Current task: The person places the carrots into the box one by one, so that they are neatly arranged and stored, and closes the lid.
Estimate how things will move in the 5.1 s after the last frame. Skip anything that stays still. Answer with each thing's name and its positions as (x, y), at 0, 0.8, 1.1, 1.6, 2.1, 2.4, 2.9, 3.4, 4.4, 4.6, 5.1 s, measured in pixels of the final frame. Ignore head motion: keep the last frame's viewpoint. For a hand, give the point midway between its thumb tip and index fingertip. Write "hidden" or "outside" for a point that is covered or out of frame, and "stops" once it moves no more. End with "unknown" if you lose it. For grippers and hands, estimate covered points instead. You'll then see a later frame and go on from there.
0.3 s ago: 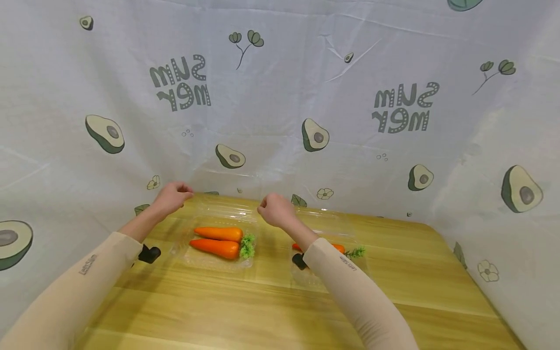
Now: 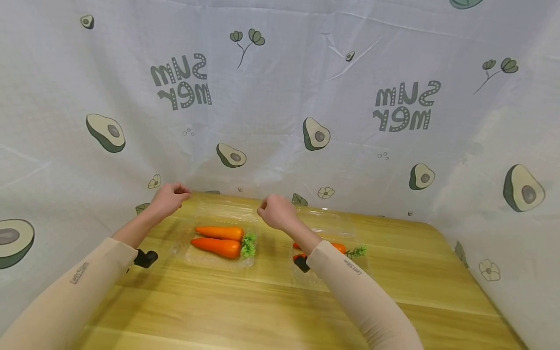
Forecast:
clear plastic clamshell box: (223, 227) (221, 231) (219, 233) (218, 234) (217, 236) (218, 237) (217, 238) (219, 237) (223, 249) stops
left hand: (199, 195) (191, 206) (188, 211) (187, 220) (183, 227) (182, 233) (185, 239) (184, 246) (187, 271) stops
right hand: (268, 213) (267, 220) (266, 223) (266, 229) (265, 233) (266, 235) (266, 237) (265, 242) (272, 276) stops

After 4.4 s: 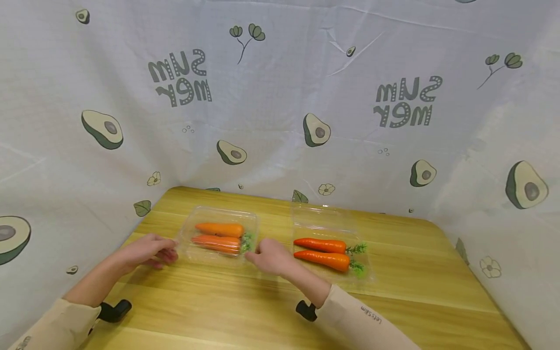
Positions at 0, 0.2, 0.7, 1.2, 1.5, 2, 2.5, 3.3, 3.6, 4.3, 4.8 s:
left hand: (186, 253) (186, 254) (186, 255) (187, 254) (187, 254) (187, 254) (187, 254) (182, 232) (191, 220) (240, 221) (268, 222)
right hand: (263, 262) (262, 263) (264, 261) (262, 262) (259, 264) (261, 264) (262, 263) (255, 263) (261, 265) (287, 248) (300, 237)

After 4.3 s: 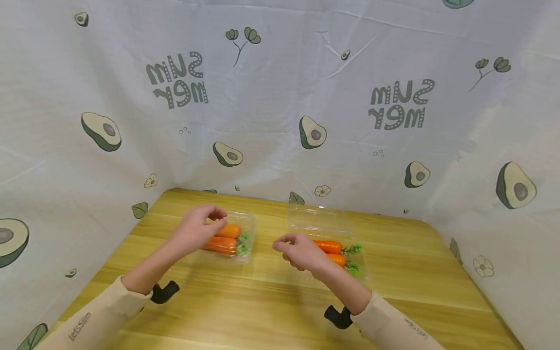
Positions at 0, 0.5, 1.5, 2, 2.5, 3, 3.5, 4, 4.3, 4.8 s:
left hand: (236, 221) (264, 222) (291, 220) (297, 224) (300, 221) (302, 216) (297, 220) stops
right hand: (283, 248) (295, 237) (323, 228) (337, 224) (348, 222) (360, 221) (363, 229) stops

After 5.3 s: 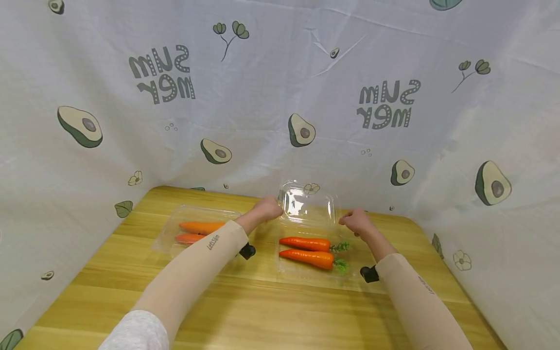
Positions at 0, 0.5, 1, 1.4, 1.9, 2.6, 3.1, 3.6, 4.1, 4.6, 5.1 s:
clear plastic clamshell box: (313, 233) (314, 232) (316, 233) (316, 234) (316, 238) (318, 242) (318, 245) stops
left hand: (286, 215) (284, 209) (287, 208) (291, 206) (292, 209) (290, 220) (291, 230) (291, 238) (290, 244) (291, 250) (289, 254)
right hand: (351, 222) (352, 221) (354, 219) (356, 219) (358, 221) (359, 227) (362, 232) (362, 236) (362, 239) stops

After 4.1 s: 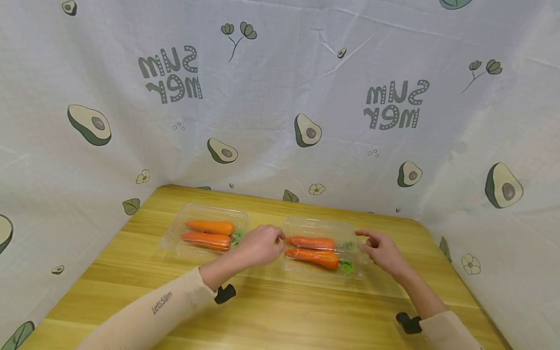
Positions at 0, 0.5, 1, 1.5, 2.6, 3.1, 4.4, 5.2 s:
left hand: (296, 244) (296, 251) (295, 255) (296, 270) stops
right hand: (367, 240) (367, 242) (368, 243) (368, 242) (373, 254) (371, 261) (367, 272) (366, 274)

